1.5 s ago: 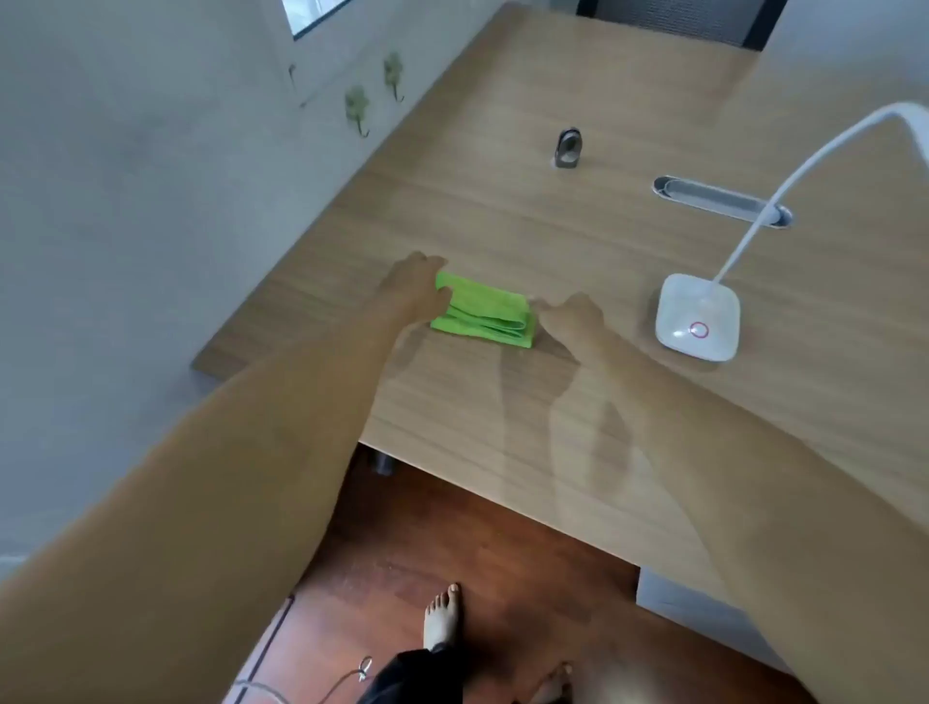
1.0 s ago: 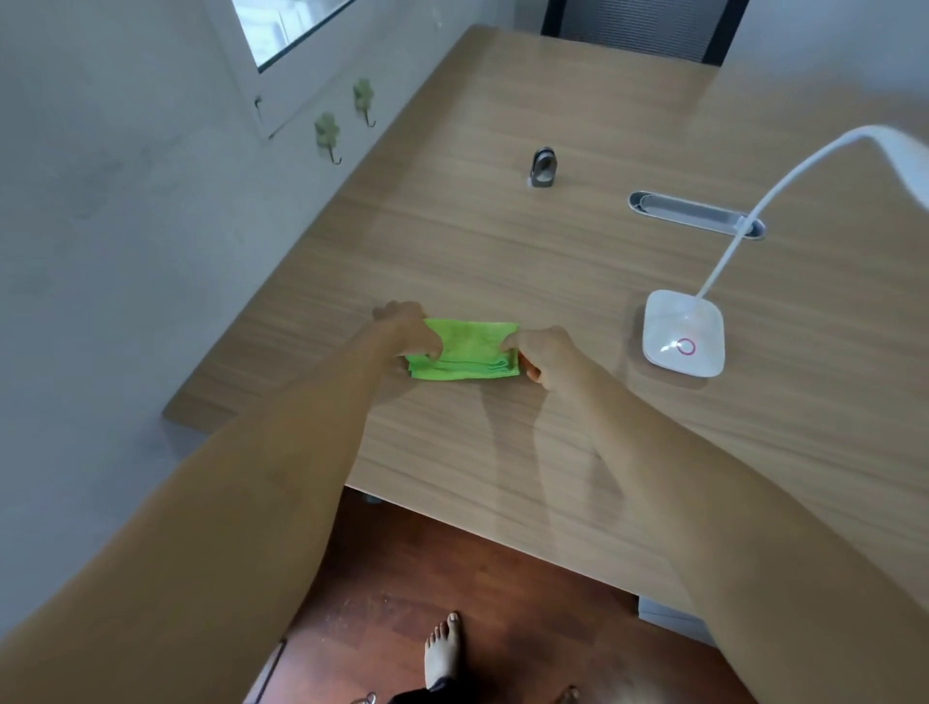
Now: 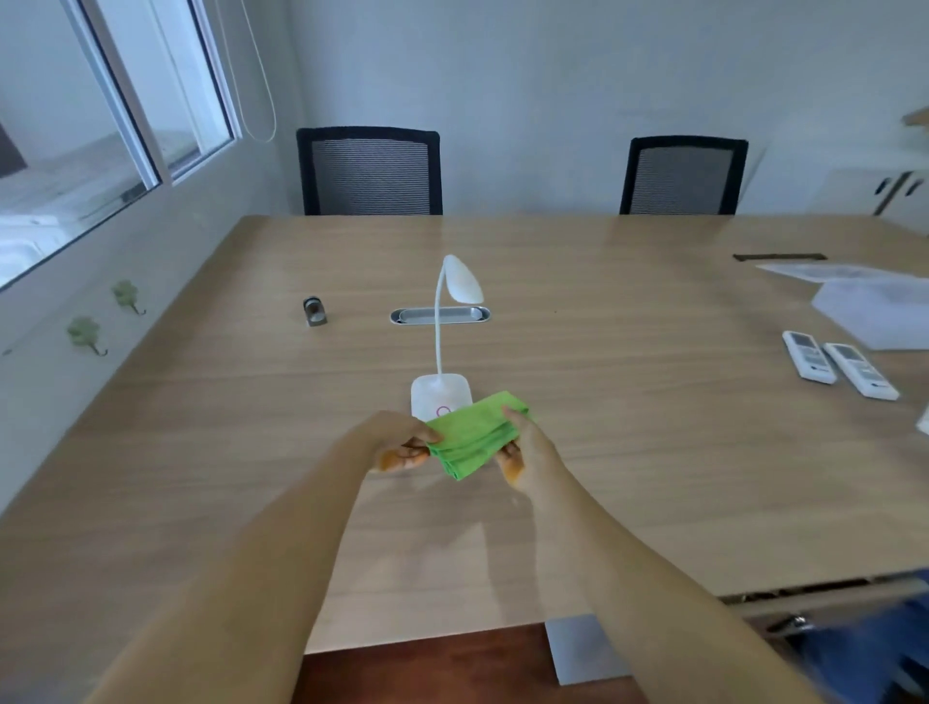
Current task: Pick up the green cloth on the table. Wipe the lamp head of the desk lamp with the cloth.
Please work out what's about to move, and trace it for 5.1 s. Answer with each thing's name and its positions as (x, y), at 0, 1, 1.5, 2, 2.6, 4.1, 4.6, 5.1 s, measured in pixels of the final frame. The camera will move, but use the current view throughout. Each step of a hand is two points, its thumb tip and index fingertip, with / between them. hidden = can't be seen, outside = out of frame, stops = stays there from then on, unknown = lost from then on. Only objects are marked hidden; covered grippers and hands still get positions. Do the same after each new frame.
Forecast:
folded green cloth: (475, 433) (479, 230) (469, 285) (465, 259) (475, 264) (487, 356) (489, 285) (469, 260)
left hand: (439, 444)/(435, 437) (410, 222)/(457, 258) (404, 226)/(458, 260) (402, 223)/(457, 259) (402, 222)/(454, 260) (419, 222)/(467, 270) (419, 222)/(462, 273) (423, 221)/(458, 272)
right hand: (493, 408)/(495, 412) (516, 248)/(479, 216) (509, 275)/(458, 270) (497, 268)/(457, 251) (527, 281)/(481, 246) (516, 371)/(471, 359) (541, 307)/(510, 262) (522, 287)/(492, 252)

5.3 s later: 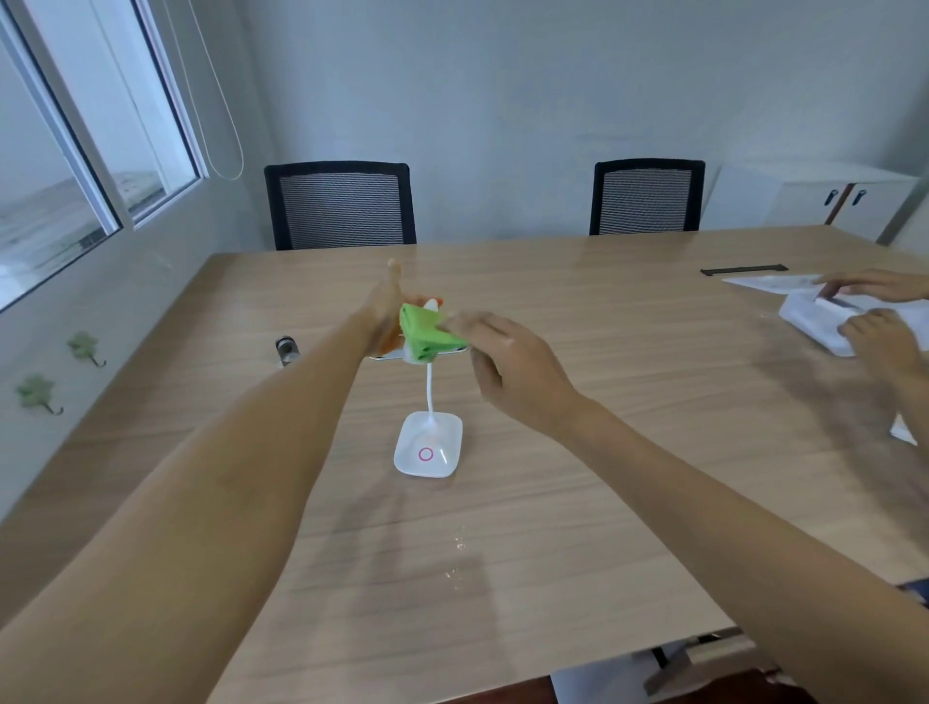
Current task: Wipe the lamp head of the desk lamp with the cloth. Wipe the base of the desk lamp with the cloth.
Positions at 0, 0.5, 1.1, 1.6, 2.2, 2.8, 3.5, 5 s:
folded green cloth: (430, 332) (474, 306) (472, 316) (445, 408) (461, 462) (472, 482) (450, 412) (427, 444)
left hand: (396, 265)/(440, 312) (448, 304)/(447, 324) (447, 314)/(451, 327) (442, 309)/(453, 321) (439, 320)/(453, 323) (427, 297)/(431, 318) (406, 469)/(401, 422) (408, 474)/(402, 424)
right hand: (486, 348)/(446, 320) (514, 333)/(491, 297) (515, 342)/(487, 306) (466, 431)/(429, 416) (491, 468)/(454, 456) (506, 499)/(475, 489) (474, 431)/(466, 415) (456, 453)/(424, 440)

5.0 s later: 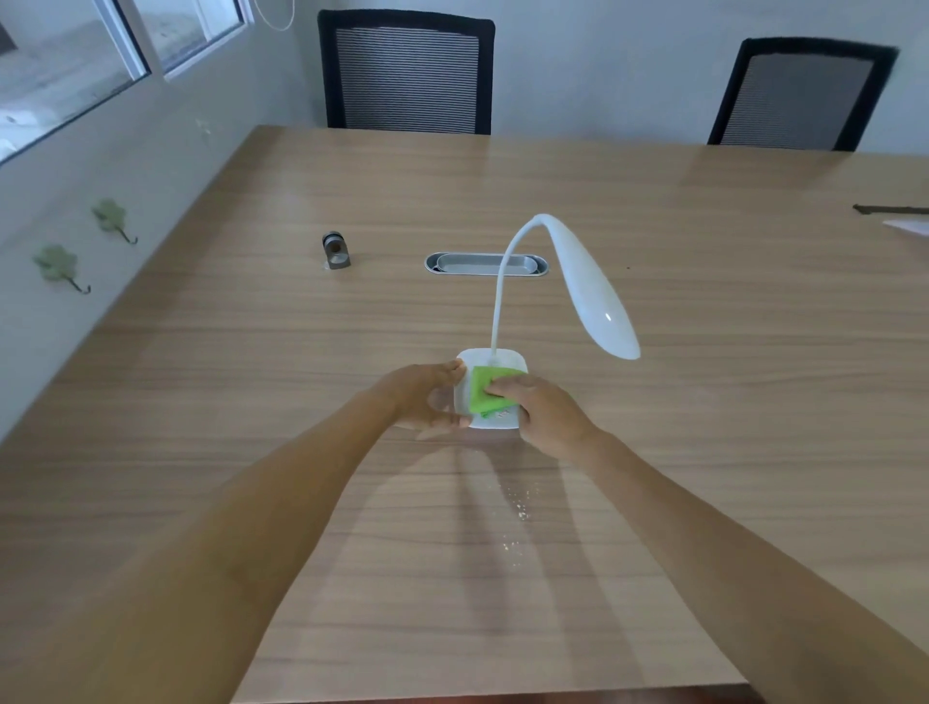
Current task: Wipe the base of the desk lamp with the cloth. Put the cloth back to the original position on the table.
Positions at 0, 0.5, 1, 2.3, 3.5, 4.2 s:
folded green cloth: (493, 389) (506, 382) (513, 419) (532, 388) (541, 421) (484, 417)
left hand: (467, 421)/(463, 359) (467, 421)/(461, 359) (466, 422)/(459, 360) (466, 422)/(459, 359) (465, 421)/(459, 363) (440, 441)/(441, 444)
right hand: (528, 406)/(490, 383) (545, 398)/(506, 373) (549, 430)/(501, 404) (570, 401)/(532, 374) (574, 435)/(548, 415) (491, 415)/(487, 409)

